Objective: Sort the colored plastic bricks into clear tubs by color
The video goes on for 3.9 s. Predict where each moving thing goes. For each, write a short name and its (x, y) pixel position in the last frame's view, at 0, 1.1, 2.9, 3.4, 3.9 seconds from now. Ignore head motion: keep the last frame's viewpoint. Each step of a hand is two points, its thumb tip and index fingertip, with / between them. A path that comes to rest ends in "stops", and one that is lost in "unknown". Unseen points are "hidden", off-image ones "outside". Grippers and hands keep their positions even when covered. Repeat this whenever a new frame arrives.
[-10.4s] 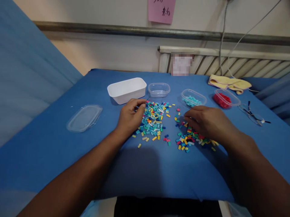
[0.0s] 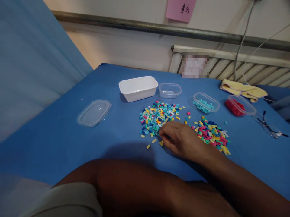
right hand: (164, 136)/(162, 139) (166, 137)/(162, 136) (156, 134)/(148, 128) (161, 136)/(158, 120) (176, 152)/(164, 140)

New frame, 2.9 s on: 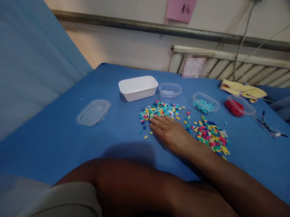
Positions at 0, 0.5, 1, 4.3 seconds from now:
right hand: (156, 134)/(148, 128) (160, 136)/(157, 120) (176, 152)/(164, 140) (193, 127)/(187, 126)

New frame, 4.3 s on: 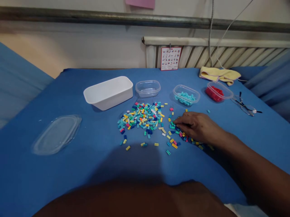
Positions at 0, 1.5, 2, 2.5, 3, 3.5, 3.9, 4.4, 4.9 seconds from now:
right hand: (178, 125)/(173, 125) (197, 101)/(195, 101) (212, 91)/(208, 91) (228, 87)/(222, 98) (208, 110)/(206, 110) (209, 93)/(207, 92) (212, 94)/(210, 104) (207, 97)/(209, 108) (189, 104)/(193, 93)

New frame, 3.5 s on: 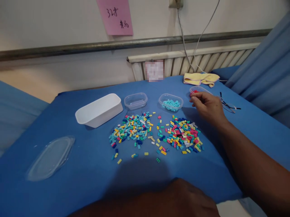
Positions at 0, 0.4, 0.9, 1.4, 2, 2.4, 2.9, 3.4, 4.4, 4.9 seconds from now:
clear tub of turquoise bricks: (171, 103) (171, 103) (171, 103) (172, 104) (166, 108) stops
left hand: outside outside (141, 134)/(145, 130) (142, 135)/(144, 135) (139, 125)/(135, 125) (138, 125)/(135, 124) (146, 125)/(143, 124) (161, 101)/(161, 101) (139, 134)/(143, 133) (142, 137)/(147, 137)
right hand: (192, 99)/(190, 98) (192, 101)/(194, 109) (189, 104)/(193, 113) (177, 111)/(180, 100) (177, 110)/(177, 99) (180, 106)/(179, 103) (183, 100)/(182, 102) (182, 100)/(181, 103) (181, 104)/(181, 105) (181, 105)/(180, 106)

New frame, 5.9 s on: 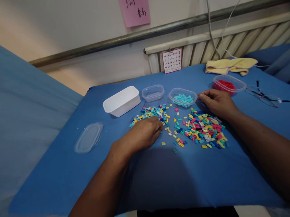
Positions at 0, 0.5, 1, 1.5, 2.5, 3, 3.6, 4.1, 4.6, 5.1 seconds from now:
small white brick: hidden hidden hidden hidden hidden hidden hidden hidden (159, 126) (170, 127)
left hand: (159, 130)/(161, 133) (163, 132)/(163, 137) (168, 110)/(173, 109) (170, 101)/(174, 101) (160, 120)/(164, 118) (160, 121)/(164, 118) (162, 123)/(162, 123) (179, 95)/(178, 92) (156, 125)/(160, 124) (165, 127)/(168, 127)
right hand: (199, 96)/(199, 98) (199, 96)/(199, 98) (198, 95)/(197, 97) (198, 94)/(197, 97) (198, 96)/(196, 98) (198, 96)/(197, 99) (198, 97)/(197, 99) (198, 95)/(197, 98) (198, 96)/(197, 99) (195, 107)/(191, 105)

